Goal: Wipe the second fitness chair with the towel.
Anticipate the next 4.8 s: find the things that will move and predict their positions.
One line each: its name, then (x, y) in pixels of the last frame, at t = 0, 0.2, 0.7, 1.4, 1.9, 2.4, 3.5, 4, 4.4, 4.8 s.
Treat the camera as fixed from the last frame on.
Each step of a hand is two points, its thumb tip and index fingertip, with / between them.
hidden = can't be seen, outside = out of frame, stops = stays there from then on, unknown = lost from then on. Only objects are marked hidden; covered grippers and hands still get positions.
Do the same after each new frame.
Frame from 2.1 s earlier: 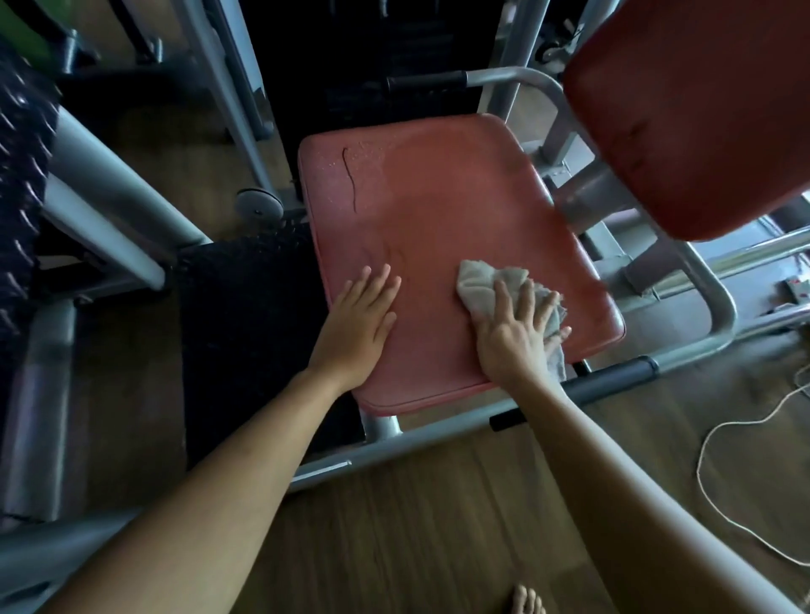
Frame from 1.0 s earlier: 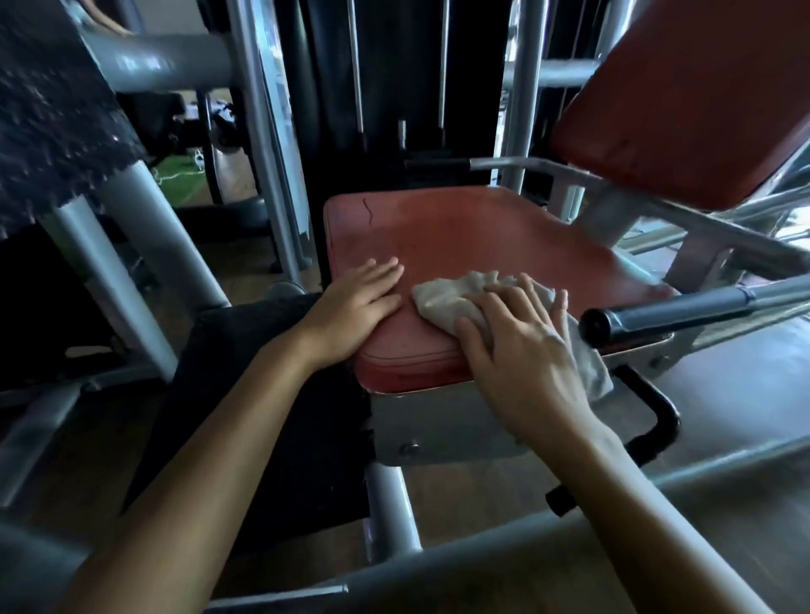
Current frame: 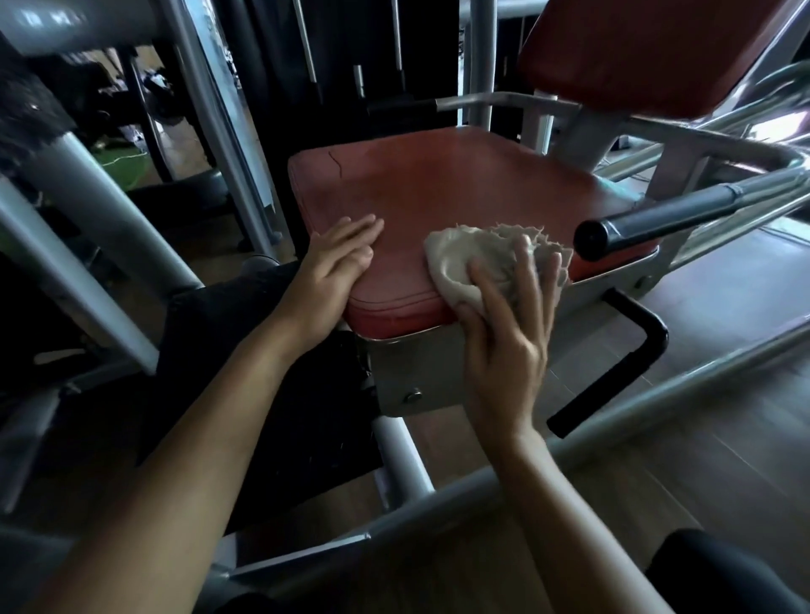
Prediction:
light gray towel: (487, 266) (429, 289) (431, 288) (503, 267) (490, 272) (484, 270) (490, 209) (613, 188) (602, 189) (601, 183)
left hand: (363, 246)/(381, 222) (355, 247)/(375, 223) (353, 251)/(375, 222) (357, 251)/(374, 224) (355, 251)/(374, 223) (355, 251)/(375, 224) (383, 215)/(374, 196) (495, 184)/(468, 181) (489, 192)/(467, 189) (485, 192)/(468, 186)
right hand: (468, 294)/(476, 264) (396, 318)/(399, 282) (411, 325)/(411, 290) (481, 297)/(493, 266) (460, 305)/(471, 271) (454, 295)/(456, 263) (481, 227)/(460, 204) (625, 183)/(597, 170) (605, 185)/(596, 173) (601, 173)/(590, 167)

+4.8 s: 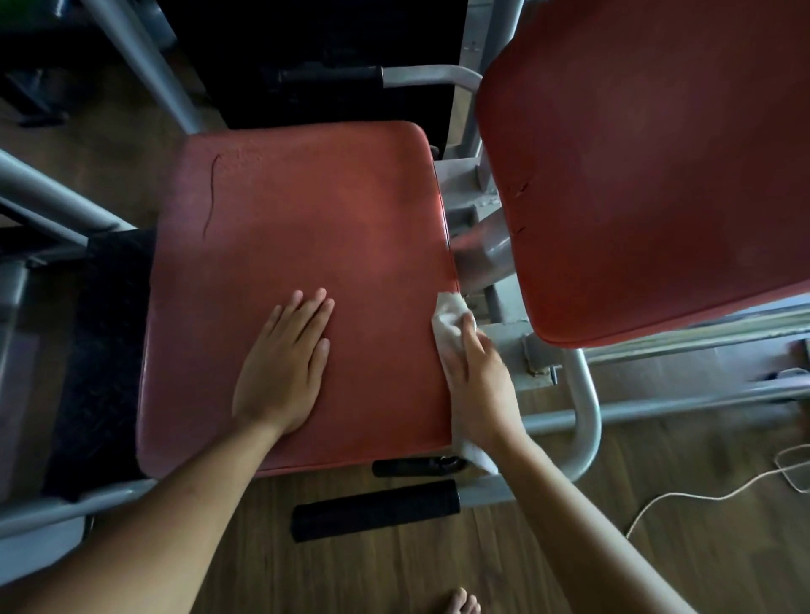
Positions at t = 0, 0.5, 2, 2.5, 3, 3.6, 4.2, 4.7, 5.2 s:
light gray towel: (453, 348) (454, 353) (437, 257) (435, 239) (436, 242) (437, 247) (426, 164) (428, 177) (428, 177)
left hand: (321, 338)/(324, 301) (320, 337)/(325, 300) (340, 283)/(349, 249) (340, 283)/(348, 249) (340, 282)/(348, 248) (339, 284)/(347, 248) (343, 270)/(354, 238) stops
right hand: (452, 345)/(466, 309) (452, 353)/(466, 317) (438, 260)/(452, 233) (434, 241)/(447, 210) (438, 247)/(448, 213) (434, 248)/(451, 221) (422, 136)/(429, 136) (425, 163)/(438, 150) (426, 165)/(441, 153)

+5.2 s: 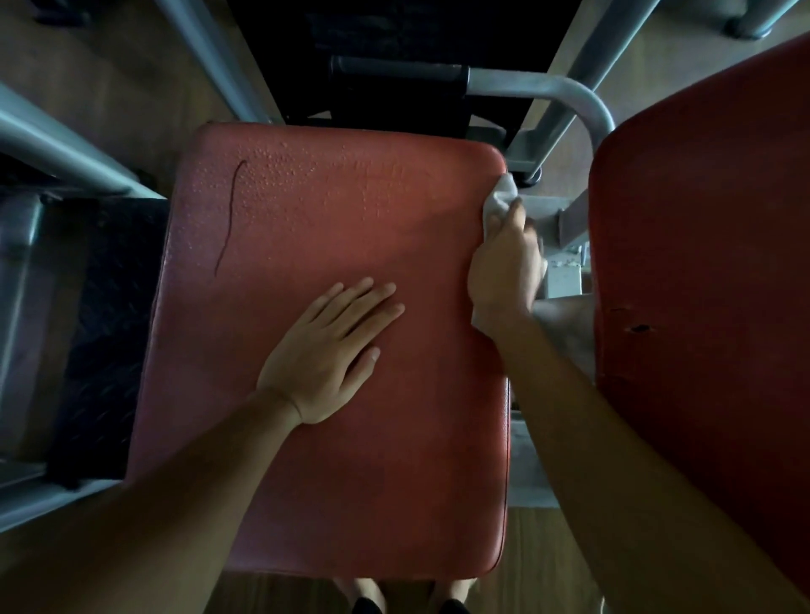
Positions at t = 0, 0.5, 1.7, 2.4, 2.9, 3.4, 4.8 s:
light gray towel: (499, 228) (496, 227) (397, 175) (455, 152) (433, 148) (434, 147) (362, 140)
left hand: (373, 343)/(394, 301) (373, 344)/(394, 303) (335, 321)/(343, 290) (361, 255)/(371, 211) (359, 254)/(371, 209) (357, 253)/(371, 209) (319, 248)/(330, 204)
right hand: (501, 217)/(521, 197) (501, 219)/(522, 194) (364, 176)/(372, 146) (417, 131)/(416, 123) (393, 134)/(390, 124) (387, 135)/(389, 125) (324, 127)/(326, 119)

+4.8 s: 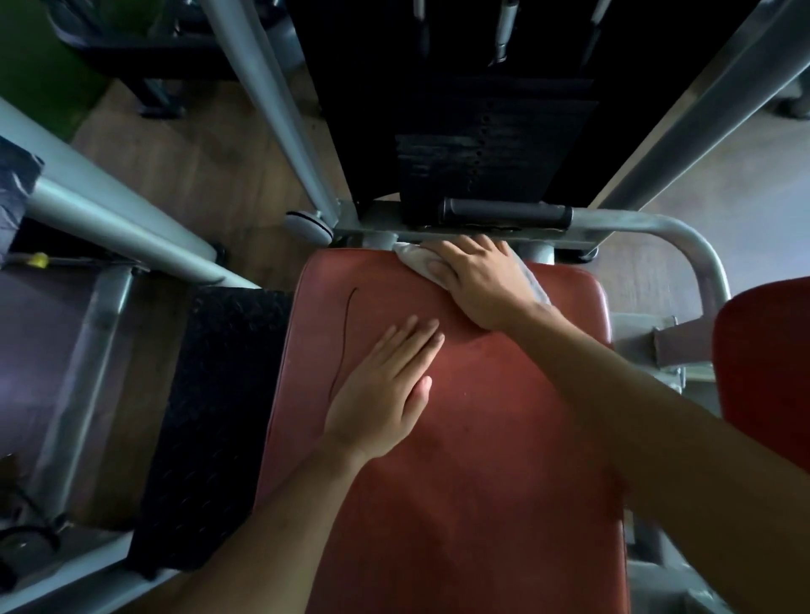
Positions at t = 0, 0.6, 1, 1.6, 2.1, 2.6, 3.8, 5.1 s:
light gray towel: (466, 268) (446, 273) (454, 271) (479, 289) (466, 330) (396, 269) (388, 253) (394, 295)
left hand: (426, 374)/(437, 331) (425, 373)/(436, 330) (423, 373)/(436, 331) (416, 371)/(423, 345) (502, 375)/(509, 315) (424, 275)/(409, 244) (394, 248)/(390, 252) (442, 329)/(433, 283)
right hand: (433, 260)/(429, 245) (438, 263)/(429, 243) (422, 261)/(416, 242) (466, 298)/(463, 260) (542, 311)/(529, 285) (485, 307)/(485, 273) (470, 310)/(475, 266) (521, 351)/(515, 308)

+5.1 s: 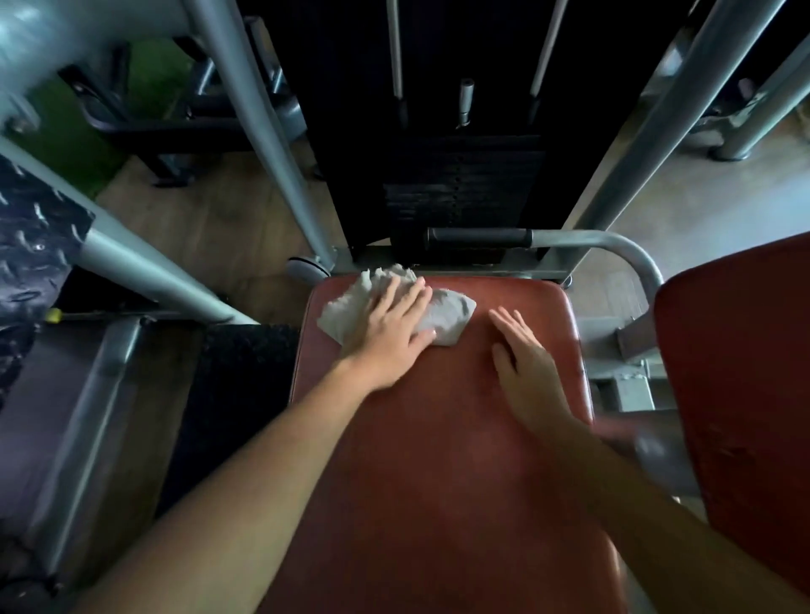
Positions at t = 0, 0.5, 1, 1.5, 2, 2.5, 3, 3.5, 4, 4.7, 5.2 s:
light gray towel: (390, 309) (417, 399) (356, 360) (337, 409) (377, 410) (373, 365) (395, 491) (345, 509) outside outside outside
left hand: (433, 334)/(423, 299) (322, 451)/(307, 413) (305, 517)/(291, 472) (292, 521)/(283, 475) (293, 522)/(282, 477) (292, 519)/(283, 475) (279, 523)/(276, 480) (239, 521)/(258, 499) outside/(340, 557) outside/(335, 583) (304, 606)/(306, 561)
right hand: (501, 349)/(493, 313) (431, 451)/(404, 409) (346, 388)/(324, 364) (325, 441)/(300, 414) (363, 438)/(340, 407) (348, 379)/(340, 348) (371, 507)/(357, 468) (317, 519)/(316, 474) (410, 599)/(411, 544) (427, 607)/(423, 555) outside/(420, 557)

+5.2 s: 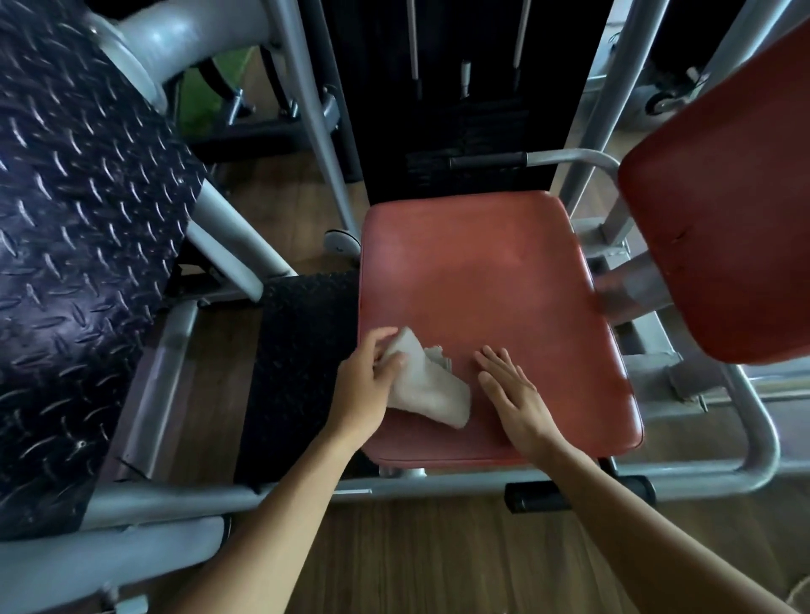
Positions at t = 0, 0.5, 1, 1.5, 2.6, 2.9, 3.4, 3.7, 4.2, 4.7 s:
light gray towel: (424, 382) (406, 373) (353, 368) (318, 417) (349, 414) (345, 411) (340, 432) (346, 392) (352, 410) (355, 425)
left hand: (404, 354)/(401, 330) (418, 395)/(405, 341) (353, 372)/(346, 328) (314, 401)/(299, 371) (342, 410)/(353, 387) (342, 415)/(347, 379) (341, 420)/(358, 413) (336, 377)/(361, 363) (341, 394)/(363, 382) (351, 418)/(356, 387)
right hand: (482, 373)/(474, 353) (476, 371)/(474, 350) (425, 382)/(429, 349) (393, 405)/(402, 362) (381, 406)/(385, 374) (382, 404)/(385, 374) (385, 402)/(388, 367) stops

